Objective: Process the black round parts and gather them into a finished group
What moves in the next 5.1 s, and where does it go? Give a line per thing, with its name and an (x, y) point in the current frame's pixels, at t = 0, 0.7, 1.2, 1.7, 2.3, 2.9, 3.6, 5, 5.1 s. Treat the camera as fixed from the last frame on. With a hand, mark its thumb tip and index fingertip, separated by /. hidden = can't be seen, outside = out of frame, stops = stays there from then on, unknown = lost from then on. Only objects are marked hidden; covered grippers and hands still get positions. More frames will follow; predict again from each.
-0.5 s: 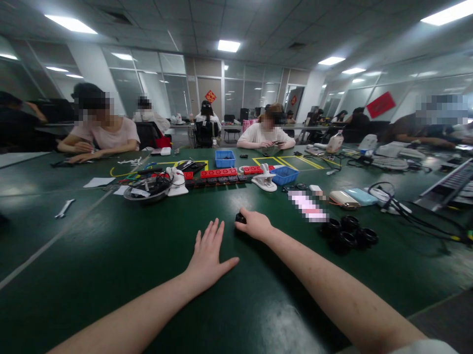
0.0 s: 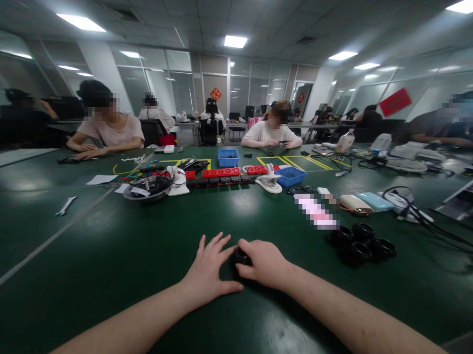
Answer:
black round part: (242, 257) (234, 274) (234, 286) (240, 285) (227, 284) (232, 277) (226, 278) (234, 288) (237, 290)
left hand: (239, 287)/(238, 247) (240, 296)/(243, 270) (232, 306)/(249, 282) (234, 309)/(251, 278) (232, 308)/(246, 283) (239, 301)/(247, 279) (236, 300)/(243, 284) (240, 308)/(253, 272) (243, 307)/(252, 268)
right hand: (238, 267)/(240, 254) (229, 291)/(227, 270) (243, 298)/(232, 300) (233, 310)/(231, 278) (233, 303)/(234, 304) (239, 283)/(231, 276) (230, 303)/(232, 301) (234, 309)/(233, 303) (234, 304)/(229, 288)

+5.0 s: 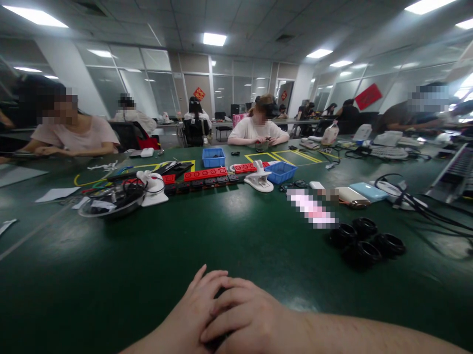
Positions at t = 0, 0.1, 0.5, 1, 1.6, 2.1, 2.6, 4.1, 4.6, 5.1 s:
black round part: (220, 334) (223, 339) (228, 333) (210, 337) (214, 318) (232, 345) (225, 333) (229, 351) (231, 340) (232, 352)
left hand: outside/(246, 298) outside/(244, 292) outside/(237, 321) outside/(250, 296) (226, 342)/(234, 309) outside/(242, 290) outside/(236, 321) outside/(244, 301) (232, 350)/(232, 315) outside/(241, 286)
right hand: outside outside/(211, 341) outside/(220, 330) outside (224, 343)/(213, 336) outside/(212, 351) outside/(215, 343) outside outside/(216, 348) outside

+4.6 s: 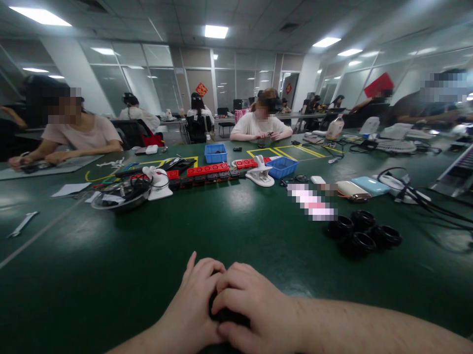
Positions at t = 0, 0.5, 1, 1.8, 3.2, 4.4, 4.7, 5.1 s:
black round part: (229, 315) (229, 323) (228, 303) (231, 301) (227, 310) (228, 308) (225, 300) (224, 315)
left hand: (230, 324)/(231, 296) (223, 349)/(240, 271) (223, 317)/(232, 285) outside/(237, 274) (228, 330)/(231, 309) (235, 324)/(232, 295) (225, 327)/(225, 305) (228, 335)/(235, 297)
right hand: (223, 335)/(215, 319) (228, 351)/(205, 324) (226, 322)/(210, 294) (215, 333)/(216, 286) (219, 336)/(219, 311) (209, 353)/(216, 304) (219, 316)/(215, 305) (227, 328)/(205, 330)

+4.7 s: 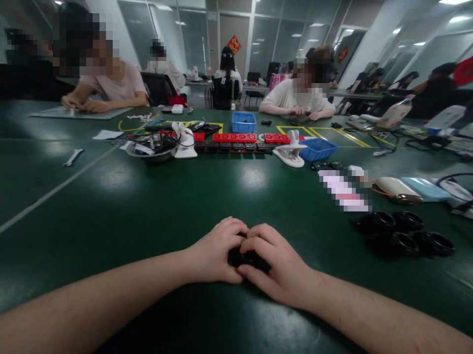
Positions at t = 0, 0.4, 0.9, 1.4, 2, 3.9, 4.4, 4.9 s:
black round part: (248, 257) (246, 268) (249, 257) (251, 265) (250, 258) (259, 265) stops
left hand: (242, 278)/(245, 261) (244, 284)/(255, 257) (249, 277)/(251, 249) (243, 281)/(257, 250) (254, 290)/(260, 252) unknown
right hand: (244, 268)/(241, 258) (253, 279)/(234, 275) (245, 267)/(240, 250) (258, 284)/(234, 263) (242, 276)/(237, 242) (244, 280)/(238, 267) (245, 280)/(238, 268) (247, 293)/(238, 249)

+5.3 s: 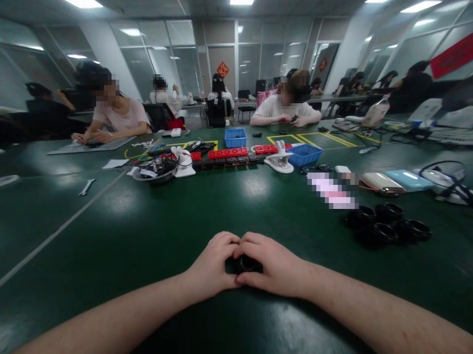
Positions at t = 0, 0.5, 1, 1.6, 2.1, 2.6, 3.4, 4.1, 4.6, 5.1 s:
black round part: (244, 264) (240, 275) (240, 275) (244, 273) (232, 273) (243, 282) (234, 269) (228, 268) (243, 275) (230, 272)
left hand: (245, 279)/(246, 262) (242, 297)/(252, 262) (237, 292)/(247, 278) (249, 296)/(248, 259) (237, 295)/(247, 278) (246, 291)/(246, 267) (238, 299)/(248, 253) (236, 293)/(246, 273) (241, 300)/(249, 256) (240, 297)/(253, 270)
right hand: (241, 281)/(236, 262) (244, 294)/(223, 279) (244, 290)/(232, 283) (232, 296)/(231, 263) (241, 286)/(234, 288) (227, 300)/(237, 272) (234, 279)/(225, 262) (234, 287)/(233, 286) (233, 287)/(229, 262) (240, 283)/(235, 291)

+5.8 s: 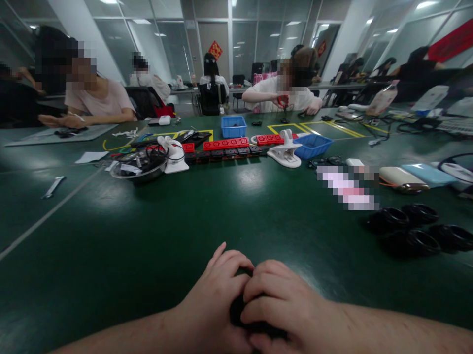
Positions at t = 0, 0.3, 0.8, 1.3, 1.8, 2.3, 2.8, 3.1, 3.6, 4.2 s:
black round part: (249, 318) (241, 315) (251, 317) (240, 316) (244, 316) (238, 312) (252, 312) (239, 307) (248, 315) (237, 306)
left hand: (258, 340)/(258, 301) (252, 342)/(269, 302) (254, 337)/(262, 290) (247, 343)/(263, 306) (247, 325)/(260, 284) (244, 333)/(261, 301) (243, 305)/(255, 284) (246, 328)/(260, 298) (248, 314)/(261, 277) (244, 325)/(260, 298)
right hand: (252, 334)/(244, 327) outside (251, 339)/(242, 317) (251, 350)/(249, 347) (260, 339)/(238, 319) (263, 348)/(249, 337) (246, 334)/(244, 305) (246, 337)/(246, 323) (248, 336)/(243, 314) (252, 337)/(249, 334)

